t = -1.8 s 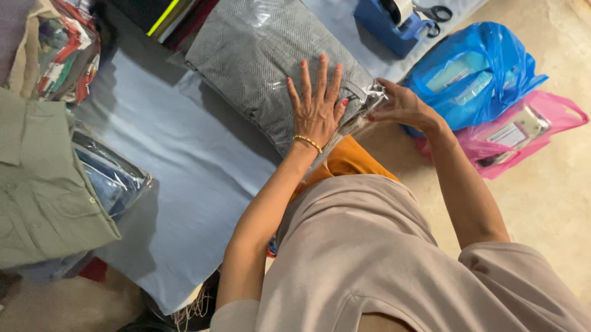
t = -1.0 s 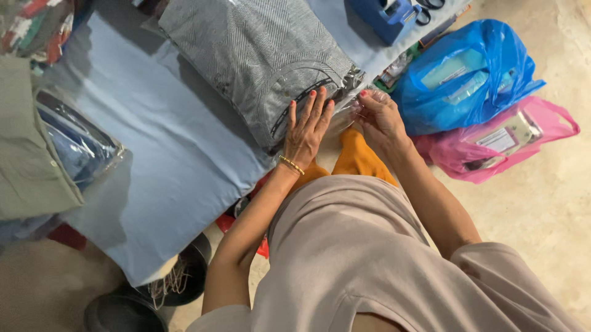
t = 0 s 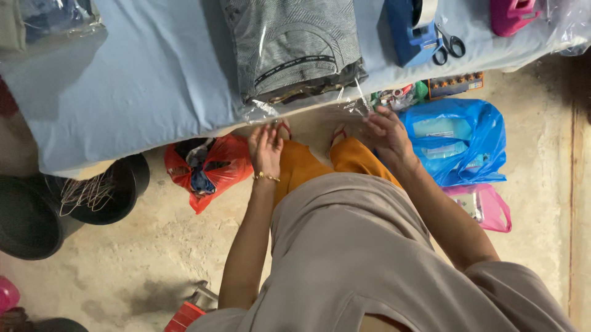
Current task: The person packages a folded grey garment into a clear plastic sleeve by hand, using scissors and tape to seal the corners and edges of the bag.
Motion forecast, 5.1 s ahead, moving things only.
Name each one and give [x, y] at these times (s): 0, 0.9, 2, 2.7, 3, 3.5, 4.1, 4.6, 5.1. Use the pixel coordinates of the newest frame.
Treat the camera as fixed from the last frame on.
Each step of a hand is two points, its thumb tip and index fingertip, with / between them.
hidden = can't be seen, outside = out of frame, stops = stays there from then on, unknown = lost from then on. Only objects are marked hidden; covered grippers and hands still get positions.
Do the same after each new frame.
folded grey garment in clear plastic sleeve: [294, 28] [312, 1] [312, 1] [312, 1] [312, 1] [312, 1] [308, 23] [313, 28] [315, 27]
strip of clear tape: hidden hidden [480, 12] [463, 49] [463, 50] [448, 54] [426, 69] [335, 105] [331, 107]
left hand: [264, 132]/[259, 127] [363, 83]/[372, 69] [460, 51]/[454, 36] [454, 53]/[450, 41] [455, 52]/[450, 38] [419, 69]/[420, 58] [310, 100]/[315, 105] [308, 91]/[308, 92] [311, 106]/[323, 102]
right hand: [376, 118]/[379, 111] [467, 63]/[472, 53] [475, 20]/outside [467, 66]/[471, 48] [459, 61]/[468, 50] [444, 61]/[452, 54] [422, 71]/[426, 62] [339, 113]/[339, 113] [333, 115]/[335, 111]

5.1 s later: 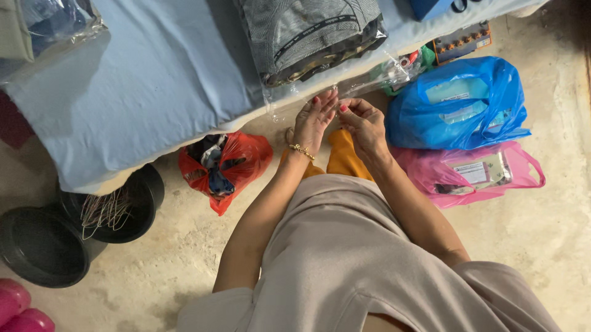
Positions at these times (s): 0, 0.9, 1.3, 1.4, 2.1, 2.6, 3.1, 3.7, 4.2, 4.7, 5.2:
folded grey garment in clear plastic sleeve: [309, 20] [307, 23] [306, 23] [308, 24] [307, 42] [302, 40] [299, 33] [303, 15] [325, 14] [313, 14] [300, 25]
strip of clear tape: [339, 101] [336, 95] [338, 97] [338, 98] [329, 109] hidden hidden hidden hidden hidden hidden
left hand: [317, 101]/[327, 95] [320, 108]/[315, 104] [304, 91]/[309, 96] [304, 92]/[311, 98] [306, 112]/[319, 103] [307, 117]/[312, 107] [309, 114]/[317, 109] [308, 95]/[314, 90] [345, 108]/[345, 98] [360, 78]/[363, 77] [344, 90]/[350, 90]
right hand: [342, 108]/[343, 104] [339, 100]/[345, 99] [340, 103]/[346, 101] [341, 105]/[346, 103] [329, 114]/[335, 108] [331, 101]/[333, 99] [336, 99]/[340, 101] [335, 79]/[331, 79] [404, 67]/[405, 62] [413, 66]/[404, 64] [407, 65]/[396, 65]

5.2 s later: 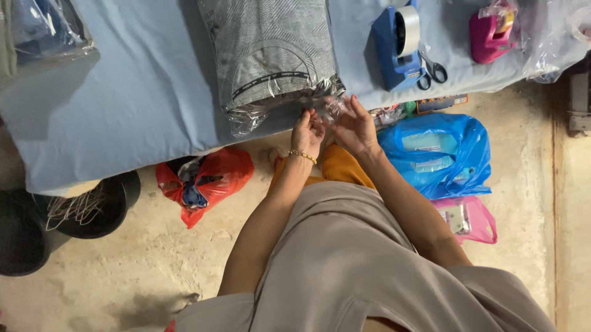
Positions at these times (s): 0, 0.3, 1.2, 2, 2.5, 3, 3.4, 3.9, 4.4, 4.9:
folded grey garment in clear plastic sleeve: [270, 41] [266, 46] [264, 26] [263, 33] [272, 36] [268, 37] [269, 36] [268, 31] [271, 42] [269, 39]
left hand: [306, 109]/[311, 110] [313, 103]/[315, 104] [326, 102]/[326, 106] [326, 101]/[333, 105] [330, 99]/[334, 105] [324, 103]/[329, 105] [331, 102]/[331, 104] [330, 103]/[329, 103] [333, 107]/[334, 109] [336, 108]/[336, 108]
right hand: [355, 96]/[347, 94] [348, 107]/[343, 91] [335, 96]/[338, 95] [332, 97]/[333, 98] [331, 136]/[319, 122] [335, 116]/[331, 103] [337, 104]/[335, 107] [331, 122]/[329, 104] [342, 104]/[337, 108] [341, 115]/[336, 117]

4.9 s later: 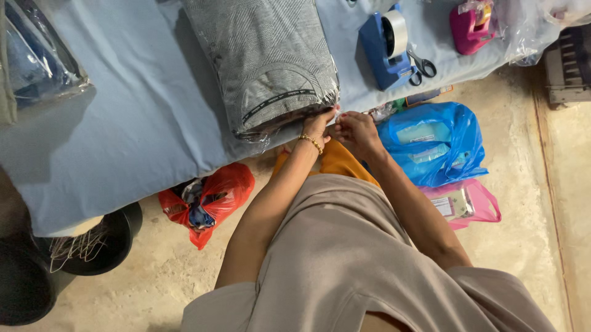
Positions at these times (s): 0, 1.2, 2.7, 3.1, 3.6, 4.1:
folded grey garment in clear plastic sleeve: [261, 53] [259, 53] [252, 45] [252, 48] [251, 50] [256, 49]
right hand: [343, 116]/[338, 119] [333, 127]/[333, 104] [340, 110]/[338, 106] [406, 72]/[407, 69] [398, 66]/[399, 66] [408, 65]/[431, 44]

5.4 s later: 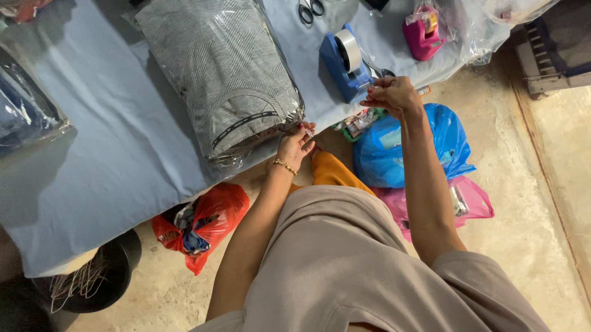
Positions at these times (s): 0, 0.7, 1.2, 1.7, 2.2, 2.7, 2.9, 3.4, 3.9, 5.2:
folded grey garment in clear plastic sleeve: [222, 74] [219, 75] [216, 75] [215, 88] [216, 101] [219, 102] [220, 100] [220, 97] stops
strip of clear tape: [367, 87] [365, 87] [362, 83] [367, 91] [277, 144] [277, 139] [279, 139] [281, 136] [284, 137] [287, 136]
left hand: [304, 126]/[305, 128] [302, 124]/[304, 126] [296, 125]/[301, 126] [285, 134]/[286, 130] [278, 141]/[271, 141] [281, 141]/[271, 145] [283, 141]/[275, 142] [281, 142]/[280, 138] [289, 142]/[287, 138] [285, 135]/[291, 138]
right hand: [371, 90]/[371, 83] [366, 93]/[366, 86] [361, 87]/[361, 80] [368, 95]/[367, 88] [283, 142]/[280, 143] [281, 137]/[283, 138] [282, 134]/[286, 132] [282, 136]/[288, 130] [283, 139]/[285, 140] [289, 142]/[287, 147]

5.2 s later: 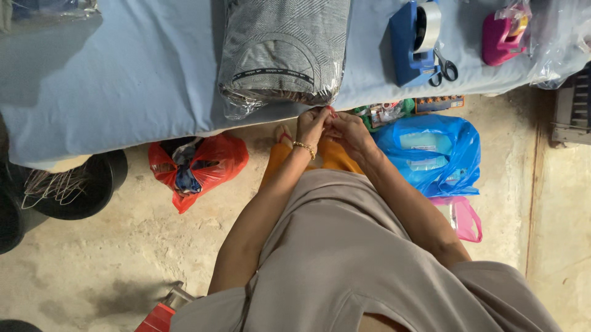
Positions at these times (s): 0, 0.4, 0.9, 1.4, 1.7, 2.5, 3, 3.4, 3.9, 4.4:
folded grey garment in clear plastic sleeve: [286, 41] [284, 39] [283, 43] [308, 31] [311, 32] [313, 24] stops
left hand: [329, 108]/[332, 115] [330, 107]/[336, 108] [335, 104]/[337, 109] [272, 101]/[270, 98] [278, 99]/[294, 102] [300, 108]/[299, 107] [291, 106]/[297, 108] [294, 105]/[300, 108] [294, 103]/[301, 108] [291, 103]/[297, 105]
right hand: [332, 117]/[328, 121] [332, 116]/[331, 118] [339, 112]/[338, 116] [360, 84]/[356, 89] [324, 97]/[323, 95] [332, 95]/[331, 99] [332, 98]/[324, 97] [329, 98]/[316, 93] [330, 102]/[323, 102] [328, 96]/[321, 95]

